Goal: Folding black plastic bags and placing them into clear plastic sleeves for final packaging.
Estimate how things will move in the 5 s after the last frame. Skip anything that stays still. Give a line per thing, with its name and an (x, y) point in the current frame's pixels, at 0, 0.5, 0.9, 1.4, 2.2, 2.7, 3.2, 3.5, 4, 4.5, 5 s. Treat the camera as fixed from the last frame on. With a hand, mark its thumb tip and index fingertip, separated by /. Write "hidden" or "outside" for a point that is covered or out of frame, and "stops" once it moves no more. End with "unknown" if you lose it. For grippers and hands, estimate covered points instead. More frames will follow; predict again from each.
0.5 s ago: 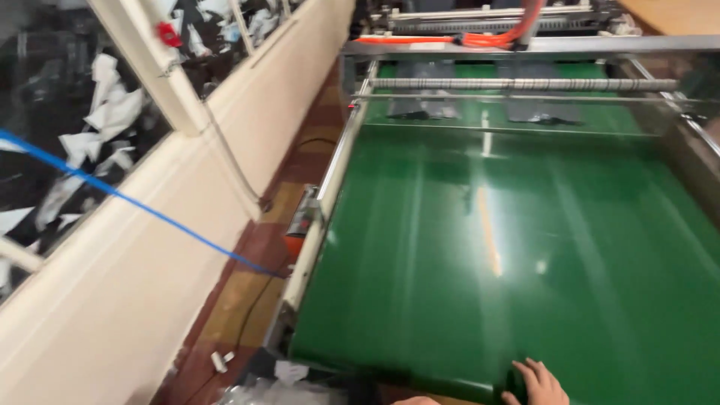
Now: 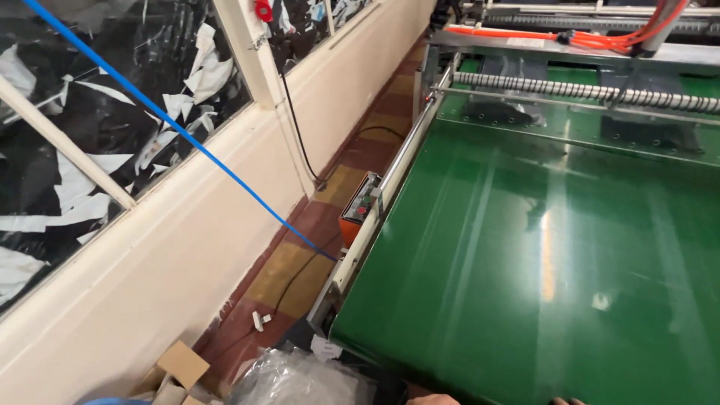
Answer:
stack of black plastic bags: (650, 110) (650, 110) (650, 110) (650, 110) (650, 110) (650, 110) (650, 110) (684, 312) (700, 303) outside (671, 348)

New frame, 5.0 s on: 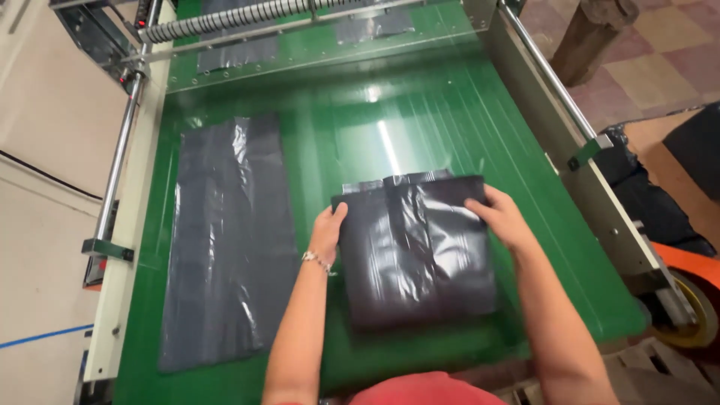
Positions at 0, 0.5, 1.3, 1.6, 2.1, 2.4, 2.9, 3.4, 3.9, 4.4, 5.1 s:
stack of black plastic bags: (414, 250) (410, 223) (410, 222) (408, 260) (423, 276) (426, 278) (421, 279) (431, 304) (434, 297) (434, 289) (434, 289)
left hand: (344, 205)/(349, 209) (355, 218)/(349, 220) (408, 237)/(411, 228) (333, 228)/(367, 229) (370, 256)/(357, 238) (429, 281)/(420, 250) (370, 302)/(367, 312) (381, 270)/(408, 300) (406, 288)/(383, 284) (298, 361)/(263, 330) (268, 333)/(260, 323)
right hand: (464, 203)/(463, 196) (443, 184)/(450, 182) (431, 185)/(433, 175) (466, 267)/(458, 259) (456, 307)/(460, 280) (390, 270)/(400, 240) (409, 314)/(404, 282) (455, 323)/(452, 323) (464, 311)/(472, 311) (310, 312)/(303, 298) (273, 306)/(262, 308)

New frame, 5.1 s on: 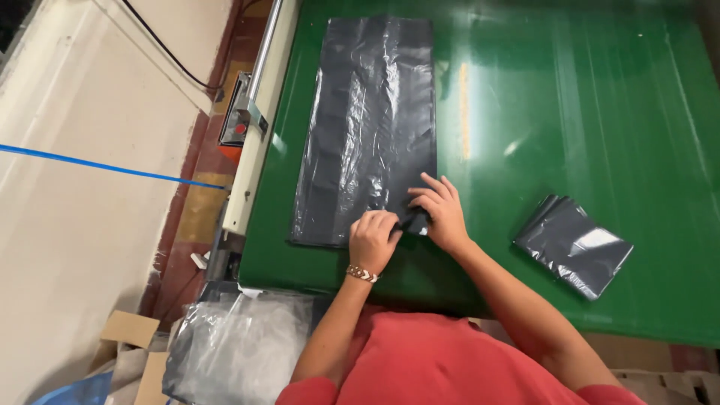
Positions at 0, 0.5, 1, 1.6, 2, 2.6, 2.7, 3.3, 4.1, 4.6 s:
stack of black plastic bags: (369, 133) (403, 188) (421, 184) (425, 185) (427, 181) (426, 185) (425, 197) (421, 201) (425, 203) (439, 240)
left hand: (398, 233)/(397, 221) (331, 280)/(332, 274) (369, 126)/(360, 140) (371, 139)/(362, 140) (443, 175)/(430, 150) (373, 145)/(405, 156) (364, 147)/(392, 153) (398, 180)/(392, 159) (380, 230)/(374, 222) (408, 205)/(414, 242)
right hand: (417, 208)/(410, 206) (483, 283)/(468, 276) (474, 146)/(477, 144) (483, 134)/(486, 131) (462, 138)/(477, 109) (465, 150)/(465, 130) (471, 175)/(469, 157) (433, 225)/(442, 191) (399, 237)/(412, 191) (446, 291)/(423, 271)

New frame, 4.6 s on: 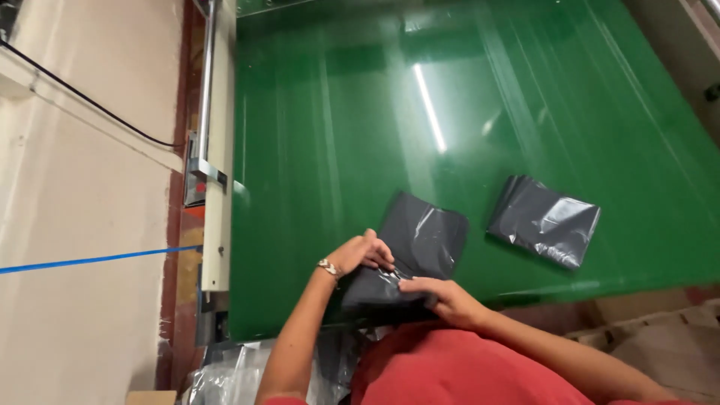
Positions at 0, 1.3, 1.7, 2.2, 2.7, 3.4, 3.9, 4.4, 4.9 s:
stack of black plastic bags: (543, 220) (543, 223) (555, 240) (429, 241) (422, 241) (440, 244) (417, 244) (389, 256) (389, 256)
stack of black plastic bags: (412, 254) (424, 241) (424, 241) hidden hidden hidden hidden hidden hidden
left hand: (372, 228)/(390, 261) (521, 220)/(491, 200) (542, 242)/(531, 223) (409, 221)/(389, 223) (395, 191)/(395, 209) (439, 235)/(411, 215) (306, 387)/(300, 386) outside outside
right hand: (432, 302)/(404, 289) (559, 233)/(566, 192) (560, 244)/(554, 198) (443, 234)/(438, 214) (440, 225)/(439, 209) (445, 235)/(431, 206) (417, 234)/(413, 224) (308, 384)/(297, 369) (274, 352)/(290, 361)

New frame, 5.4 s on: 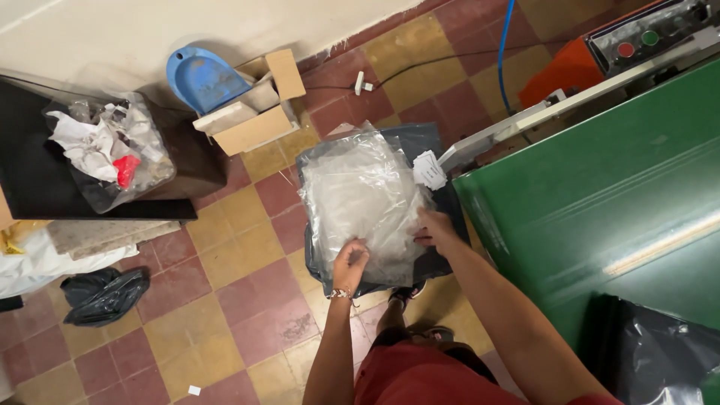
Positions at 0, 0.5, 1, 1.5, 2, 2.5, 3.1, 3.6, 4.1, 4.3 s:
stack of black plastic bags: (658, 356) (658, 356) (658, 356) (658, 356) (658, 356) (668, 385) (637, 383) (605, 400) (628, 350) (603, 334)
clear plastic sleeve: (366, 208) (362, 211) (373, 212) (466, 243) (658, 235) (663, 242) (663, 242) (676, 239) (677, 237) (698, 246)
left hand: (367, 251)/(366, 249) (391, 256)/(377, 243) (391, 250)/(378, 240) (398, 240)/(393, 230) (549, 274)/(552, 260) (640, 352)/(650, 337) (663, 372)/(679, 343) (621, 308)/(632, 294) (645, 289)/(639, 281) (662, 316)/(669, 288)
right hand: (418, 206)/(419, 212) (397, 223)/(407, 222) (404, 230)/(403, 227) (544, 241)/(530, 248) outside outside (665, 390)/outside outside (668, 385)/(663, 374) (647, 355)/(655, 344)

